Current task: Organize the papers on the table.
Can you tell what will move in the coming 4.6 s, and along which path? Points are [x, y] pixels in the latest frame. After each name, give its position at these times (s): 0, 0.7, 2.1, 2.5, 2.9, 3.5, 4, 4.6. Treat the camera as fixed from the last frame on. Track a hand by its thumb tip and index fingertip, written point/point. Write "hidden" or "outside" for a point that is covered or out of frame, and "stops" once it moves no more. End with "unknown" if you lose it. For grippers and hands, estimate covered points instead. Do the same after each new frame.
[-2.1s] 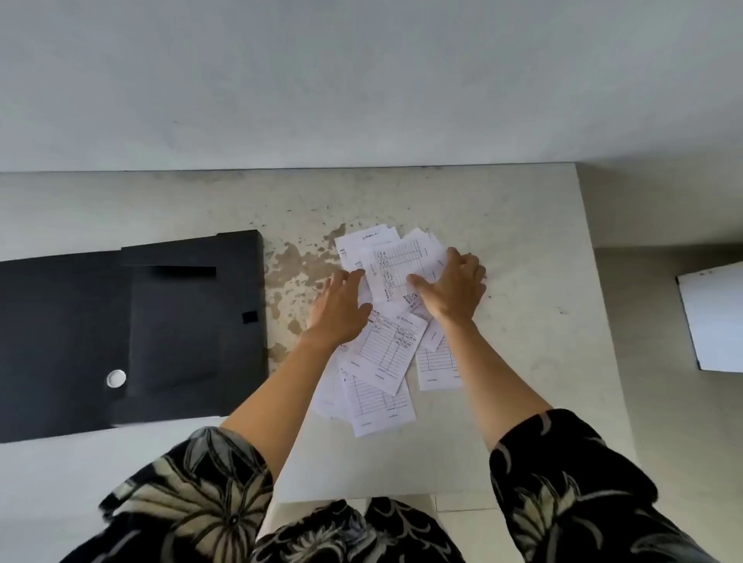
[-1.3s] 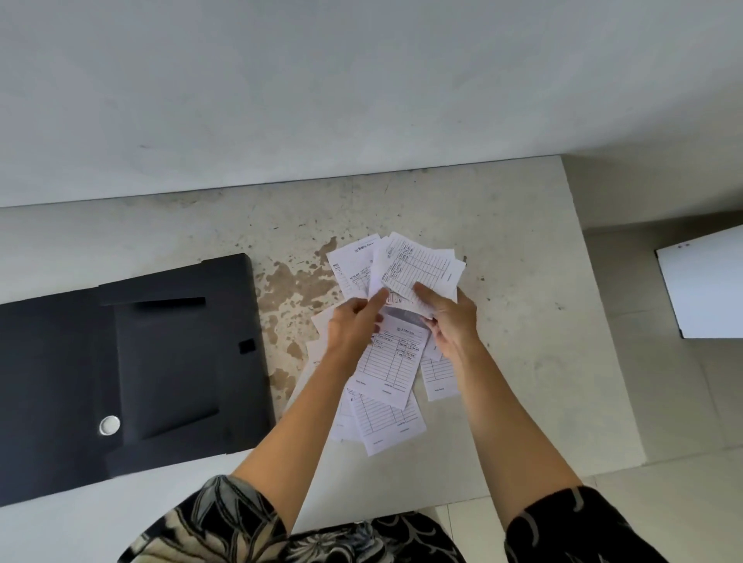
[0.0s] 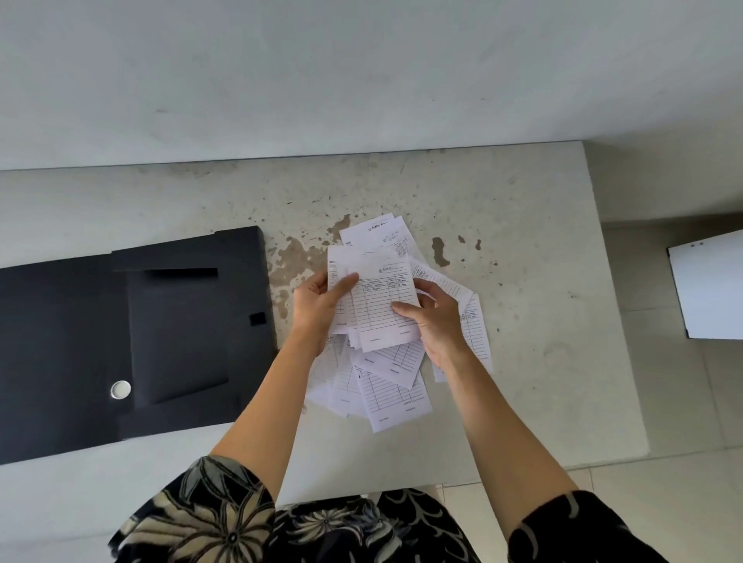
stack of white paper receipts: [375, 296] [325, 310] [348, 319] [340, 313] [333, 314] [333, 315] [349, 316] [382, 353]
left hand: [359, 285]/[349, 273] [309, 307]/[299, 283] [337, 320]/[332, 304] [332, 321]/[331, 304] [313, 326]/[310, 301] [310, 332]/[313, 310] [305, 319]/[316, 322] [348, 340]/[346, 329]
right hand: [391, 312]/[403, 286] [404, 317]/[433, 268] [384, 287]/[380, 296] [370, 298]/[362, 307] [394, 258]/[427, 249] [382, 263]/[404, 242] [373, 309]/[381, 287] [402, 349]/[407, 326]

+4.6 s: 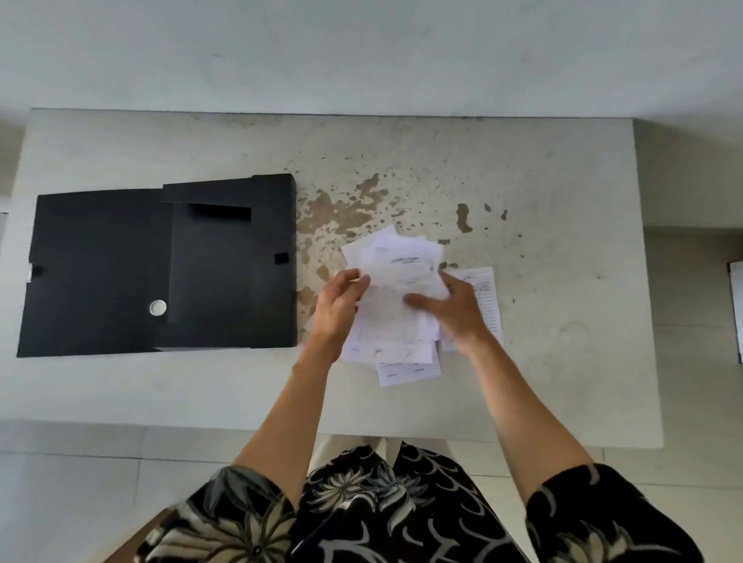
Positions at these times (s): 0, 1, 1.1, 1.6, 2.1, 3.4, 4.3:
stack of white paper receipts: [392, 300] [427, 356] [429, 353] [453, 342] [470, 330] [390, 306] [312, 310]
left hand: [362, 283]/[361, 275] [364, 340]/[342, 309] [370, 340]/[343, 309] [387, 334]/[348, 310] [374, 330]/[367, 312] [388, 315]/[380, 295] [310, 320]/[304, 302]
right hand: [412, 299]/[421, 280] [440, 359]/[445, 351] [441, 359]/[445, 351] [466, 350]/[469, 338] [479, 340]/[483, 327] [413, 294]/[407, 288] [393, 291]/[399, 284]

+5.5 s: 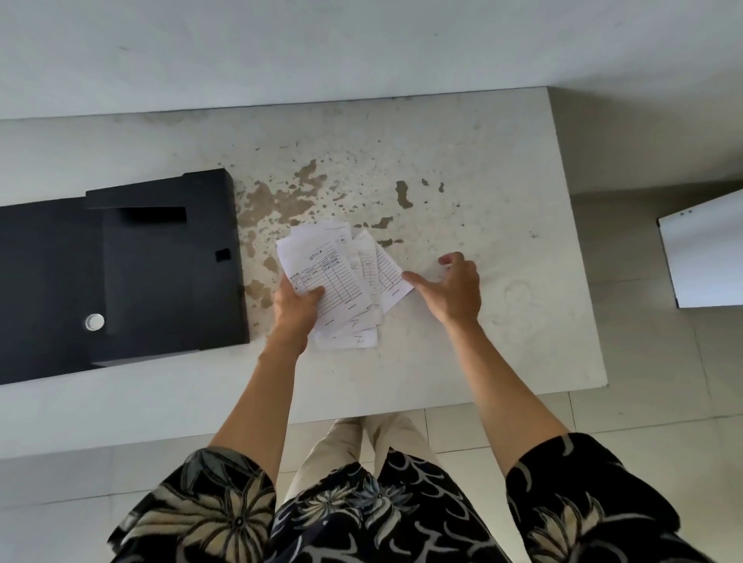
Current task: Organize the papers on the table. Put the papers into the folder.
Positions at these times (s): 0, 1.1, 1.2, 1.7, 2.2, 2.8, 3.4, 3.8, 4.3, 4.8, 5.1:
stack of white paper receipts: [331, 282] [315, 270] [312, 269] [323, 228] [324, 219] [331, 228] [316, 229] [282, 246] [105, 257] [173, 280] [198, 284]
left hand: [319, 289]/[304, 273] [285, 271]/[300, 268] [294, 261]/[305, 265] [295, 241]/[292, 226] [302, 224]/[300, 208] [309, 237]/[314, 229] [304, 234]/[296, 214] [272, 260]/[262, 227] [76, 275]/[57, 251] [114, 291]/[115, 269] [151, 302]/[156, 283]
right hand: [408, 277]/[439, 267] [326, 288]/[336, 276] [319, 292]/[330, 279] [339, 223]/[343, 211] [342, 213]/[333, 200] [338, 229]/[333, 218] [331, 232]/[322, 214] [291, 241]/[292, 188] [212, 273]/[239, 243] [207, 280]/[235, 261] [205, 287]/[232, 265]

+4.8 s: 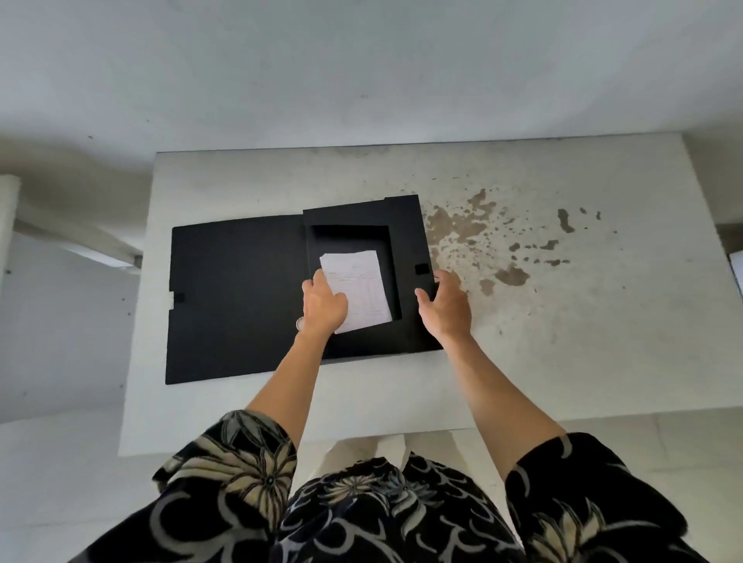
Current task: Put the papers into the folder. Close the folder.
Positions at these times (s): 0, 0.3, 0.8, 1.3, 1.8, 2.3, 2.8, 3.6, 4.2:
stack of white paper receipts: [356, 290] [375, 295] [380, 297] [382, 299] [382, 294] [382, 294] [382, 294] hidden hidden
black box folder: [302, 290] [302, 290] [302, 290] [302, 290] [302, 290] [302, 290] [290, 290] [358, 278] [349, 277]
left hand: [335, 296]/[328, 278] [362, 307]/[358, 291] [371, 296]/[361, 266] [370, 301]/[367, 287] [203, 347]/[176, 333] [218, 340]/[151, 340] [191, 331]/[168, 338] [351, 315]/[347, 288] [360, 341]/[338, 280]
right hand: [420, 289]/[436, 274] [417, 295]/[432, 277] [417, 296]/[433, 275] [416, 296]/[431, 272] [404, 293]/[413, 268] [393, 290]/[403, 263] [391, 290]/[403, 263] [428, 271]/[418, 283] [399, 288]/[412, 269]

